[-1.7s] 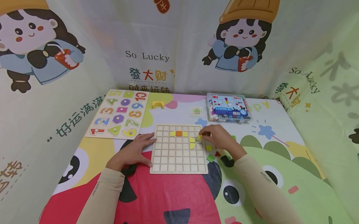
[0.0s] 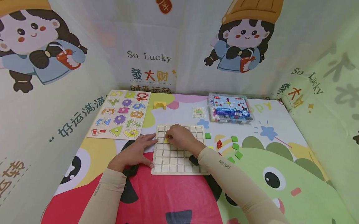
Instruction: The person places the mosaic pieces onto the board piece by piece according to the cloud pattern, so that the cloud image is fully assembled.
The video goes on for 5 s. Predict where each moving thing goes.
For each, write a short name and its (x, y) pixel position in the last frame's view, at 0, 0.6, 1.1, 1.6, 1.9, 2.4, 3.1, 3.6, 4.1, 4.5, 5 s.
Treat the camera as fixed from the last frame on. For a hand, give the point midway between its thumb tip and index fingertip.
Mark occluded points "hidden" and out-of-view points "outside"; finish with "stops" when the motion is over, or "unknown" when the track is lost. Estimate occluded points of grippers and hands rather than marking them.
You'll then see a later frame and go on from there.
yellow quarter-circle mosaic tile: (211, 148) (211, 148) (211, 148) (211, 148) (211, 148) (210, 149) (209, 150) (195, 146) (174, 147) (167, 147) (167, 146)
right hand: (166, 141) (168, 141) (188, 140) (209, 145) (213, 148) (212, 150) (211, 151) (195, 147) (174, 147) (167, 147) (168, 147)

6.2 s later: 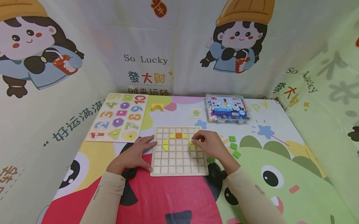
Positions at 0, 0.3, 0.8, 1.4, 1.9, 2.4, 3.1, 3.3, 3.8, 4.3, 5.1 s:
green square mosaic tile: (233, 146) (233, 146) (233, 146) (233, 144) (234, 144) (222, 138) (180, 141) (175, 140) stops
right hand: (192, 142) (220, 141) (237, 143) (236, 147) (238, 145) (224, 139) (180, 139) (176, 139) (172, 141) (172, 142) (182, 146)

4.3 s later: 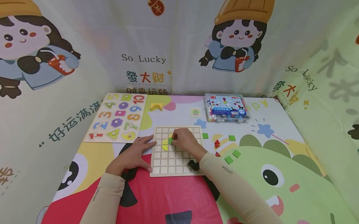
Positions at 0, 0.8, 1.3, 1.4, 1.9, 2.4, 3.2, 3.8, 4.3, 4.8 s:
green square mosaic tile: (237, 154) (237, 154) hidden hidden hidden (237, 153) (235, 152) (205, 140) (182, 141) (178, 141)
right hand: (172, 142) (181, 147) (210, 147) (214, 147) (232, 149) (238, 155) (238, 154) (206, 140) (183, 140) (179, 141)

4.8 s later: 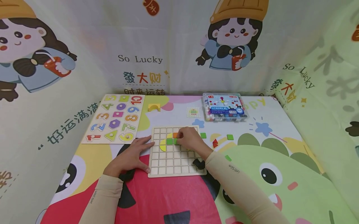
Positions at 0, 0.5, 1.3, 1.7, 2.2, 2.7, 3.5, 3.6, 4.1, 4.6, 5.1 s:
green square mosaic tile: (228, 158) (228, 158) (228, 158) (228, 158) (228, 158) (227, 159) (228, 155) (228, 155) (227, 153) (224, 152) (214, 148)
right hand: (177, 141) (177, 142) (185, 143) (203, 146) (219, 152) (226, 160) (227, 158) (227, 158) (227, 157) (223, 154) (216, 147)

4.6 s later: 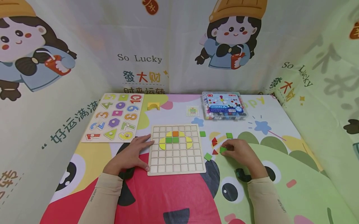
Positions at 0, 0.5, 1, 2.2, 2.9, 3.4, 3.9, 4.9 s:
green square mosaic tile: (223, 150) (214, 146) (196, 140) (181, 140) stops
right hand: (223, 153) (216, 145) (197, 138) (180, 141) (182, 142) (198, 139) (227, 134) (230, 137)

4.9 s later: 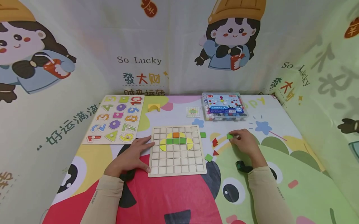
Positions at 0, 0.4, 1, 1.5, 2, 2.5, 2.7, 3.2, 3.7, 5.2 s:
green square mosaic tile: (230, 136) (230, 137) (226, 138) (204, 138) (180, 143) (170, 147) stops
right hand: (231, 138) (231, 138) (230, 137) (206, 138) (181, 142) (171, 147) (170, 147) (170, 148) (170, 148) (202, 136)

